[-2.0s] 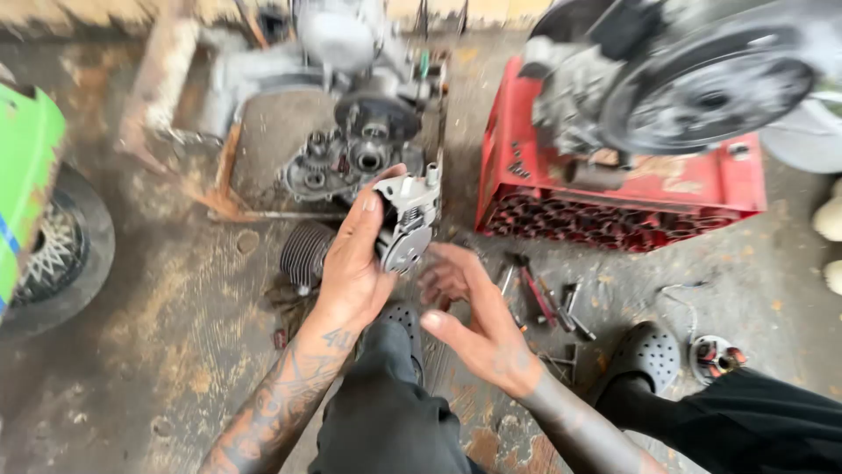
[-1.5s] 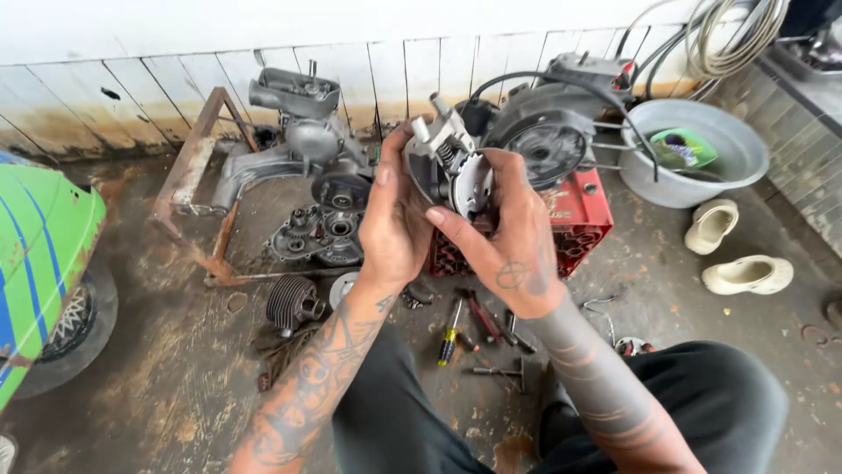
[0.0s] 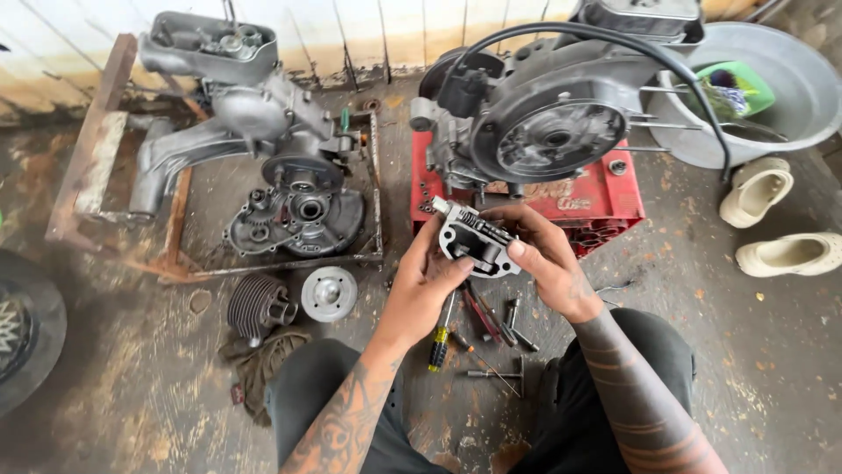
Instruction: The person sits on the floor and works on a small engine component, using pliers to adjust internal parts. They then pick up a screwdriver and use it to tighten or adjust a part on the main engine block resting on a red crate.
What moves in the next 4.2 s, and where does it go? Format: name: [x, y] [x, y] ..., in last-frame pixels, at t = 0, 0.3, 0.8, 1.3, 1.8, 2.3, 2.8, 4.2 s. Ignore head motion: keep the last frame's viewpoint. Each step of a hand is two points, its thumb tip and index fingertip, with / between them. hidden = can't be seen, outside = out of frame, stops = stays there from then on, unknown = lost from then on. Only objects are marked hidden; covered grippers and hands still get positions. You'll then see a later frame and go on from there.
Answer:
metal gear selector assembly with spring and disc: [475, 240] [493, 258] [515, 273] [514, 277] [518, 279] [517, 283] [517, 286] [507, 300]
left hand: [471, 267]/[452, 211] [492, 273]/[469, 223] [509, 290]/[499, 252] [510, 289]/[503, 246] [512, 290]/[510, 249] [508, 290]/[508, 252] [507, 291]/[509, 252] [467, 286]/[499, 268]
right hand: [508, 243]/[485, 215] [515, 277]/[505, 230] [529, 290]/[526, 250] [529, 298]/[529, 257] [524, 308]/[533, 260] [517, 309]/[536, 265] [514, 309]/[539, 271] [499, 336]/[517, 282]

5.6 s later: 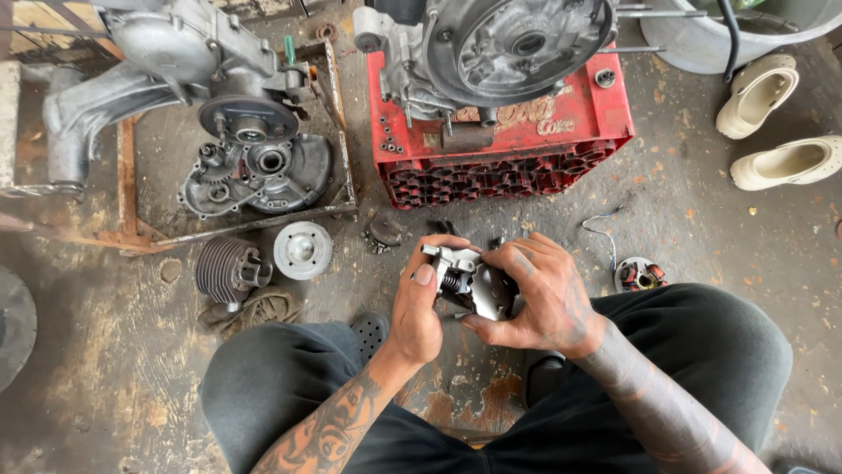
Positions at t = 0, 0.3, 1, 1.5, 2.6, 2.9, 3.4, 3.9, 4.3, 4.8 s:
metal gear selector assembly with spring and disc: [470, 280] [470, 280] [469, 282] [472, 283] [463, 277] [459, 274] [469, 278] [452, 270] [448, 267] [461, 263]
left hand: [427, 267]/[469, 244] [426, 266]/[469, 244] [417, 259]/[466, 246] [413, 251]/[467, 248] [432, 268]/[461, 238] [425, 266]/[448, 236] [434, 262]/[461, 243] [424, 252]/[448, 234] [414, 251]/[436, 233] [433, 251]/[453, 238]
right hand: [464, 321]/[481, 260] [465, 319]/[484, 260] [460, 327]/[476, 267] [464, 329]/[478, 269] [461, 316]/[480, 261] [454, 315]/[480, 259] [463, 324]/[470, 249] [448, 305]/[469, 263] [444, 302]/[464, 261] [462, 290]/[485, 247]

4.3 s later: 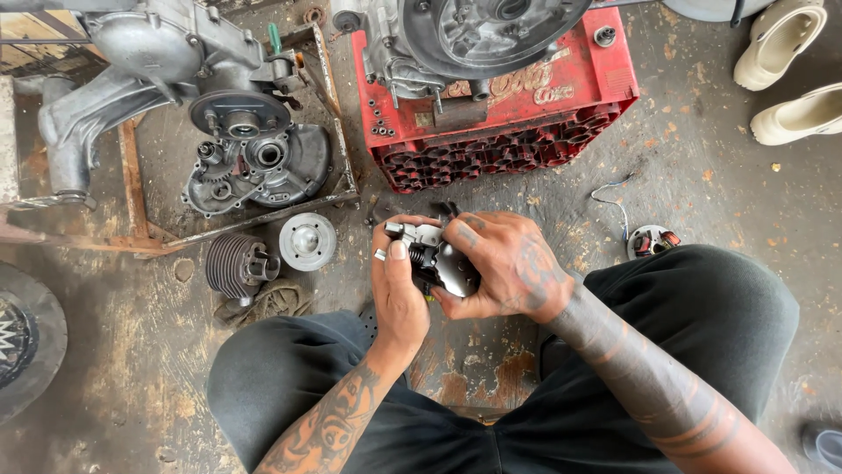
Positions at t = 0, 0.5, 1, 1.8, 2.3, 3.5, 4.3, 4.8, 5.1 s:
metal gear selector assembly with spring and disc: [434, 257] [449, 251] [445, 254] [454, 268] [453, 270] [453, 275] [445, 270] [439, 264] [442, 255]
left hand: [396, 243]/[421, 222] [417, 242]/[438, 226] [414, 252]/[434, 228] [407, 232]/[451, 235] [404, 237]/[446, 240] [406, 243]/[451, 246] [390, 241]/[433, 237] [390, 241]/[430, 233] [398, 247]/[429, 231]
right hand: [431, 293]/[451, 249] [453, 278]/[475, 232] [449, 280]/[477, 240] [451, 318]/[473, 269] [452, 317]/[470, 268] [453, 324]/[465, 266] [444, 306]/[461, 258] [438, 294]/[467, 251] [442, 278]/[479, 237]

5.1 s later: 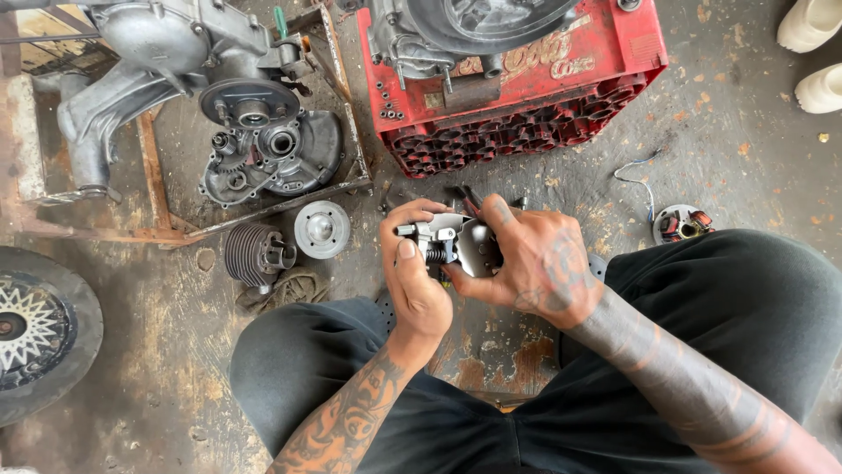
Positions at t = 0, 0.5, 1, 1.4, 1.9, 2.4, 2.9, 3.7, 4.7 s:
metal gear selector assembly with spring and disc: [450, 246] [452, 250] [455, 245] [456, 250] [462, 258] [468, 262] [467, 264] [451, 250] [451, 245]
left hand: [402, 241]/[436, 223] [404, 240]/[440, 227] [414, 249]/[443, 228] [411, 240]/[444, 231] [419, 232]/[451, 230] [431, 239]/[460, 238] [427, 237]/[461, 237] [406, 234]/[440, 227] [413, 233]/[436, 224]
right hand: [451, 270]/[490, 226] [457, 281]/[487, 230] [454, 276]/[498, 229] [460, 285]/[492, 229] [465, 301]/[486, 245] [473, 309]/[489, 247] [471, 315]/[484, 256] [452, 288]/[478, 239] [455, 281]/[482, 223]

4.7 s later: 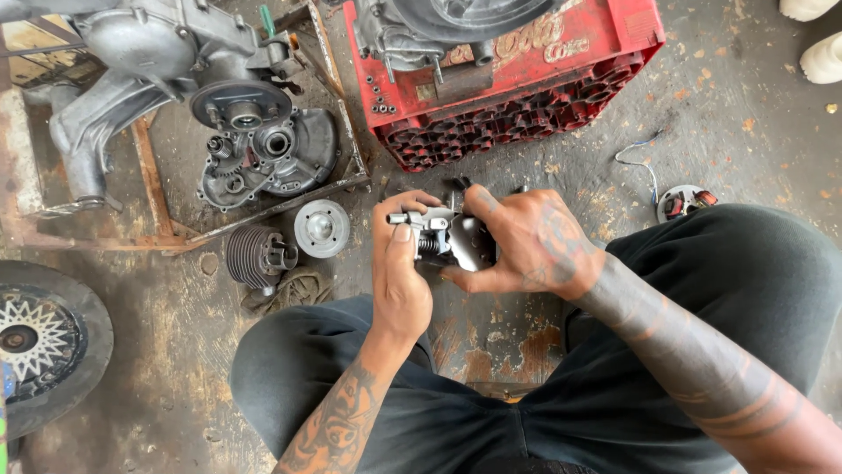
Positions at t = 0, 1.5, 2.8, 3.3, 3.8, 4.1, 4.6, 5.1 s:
left hand: [404, 229]/[427, 219] [395, 238]/[426, 219] [398, 236]/[428, 229] [401, 235]/[430, 220] [401, 234]/[426, 217] [386, 218]/[418, 208] [389, 235]/[423, 225] [399, 228]/[428, 206]
right hand: [451, 276]/[476, 217] [445, 287]/[476, 227] [450, 287]/[478, 233] [452, 286]/[479, 224] [456, 277]/[486, 220] [450, 299]/[456, 212] [445, 299]/[471, 226] [447, 299]/[462, 228]

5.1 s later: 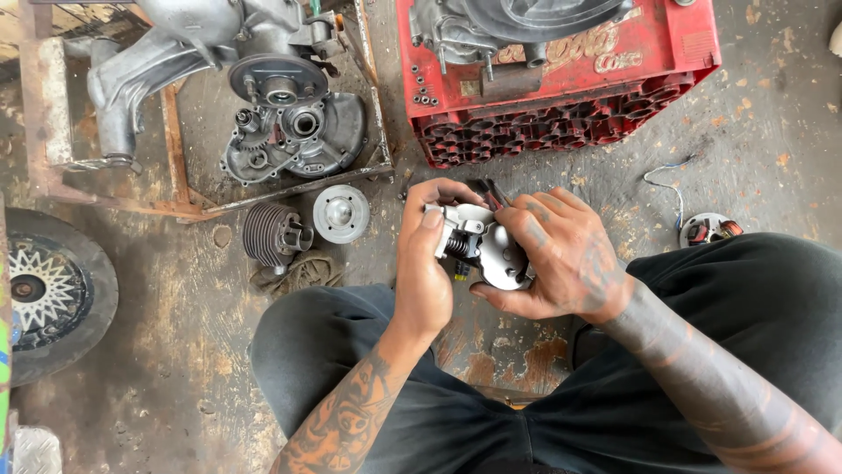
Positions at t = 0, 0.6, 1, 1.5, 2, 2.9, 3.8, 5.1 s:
left hand: [435, 213]/[465, 194] [461, 226]/[491, 223] [459, 223]/[485, 226] [455, 219]/[478, 223] [457, 220]/[479, 230] [462, 227]/[481, 233] [452, 227]/[473, 231] [456, 235]/[479, 237]
right hand: [475, 290]/[496, 219] [484, 282]/[498, 216] [478, 266]/[502, 206] [479, 265]/[506, 214] [485, 283]/[502, 229] [480, 273]/[500, 219] [482, 286]/[503, 207] [483, 291]/[498, 232]

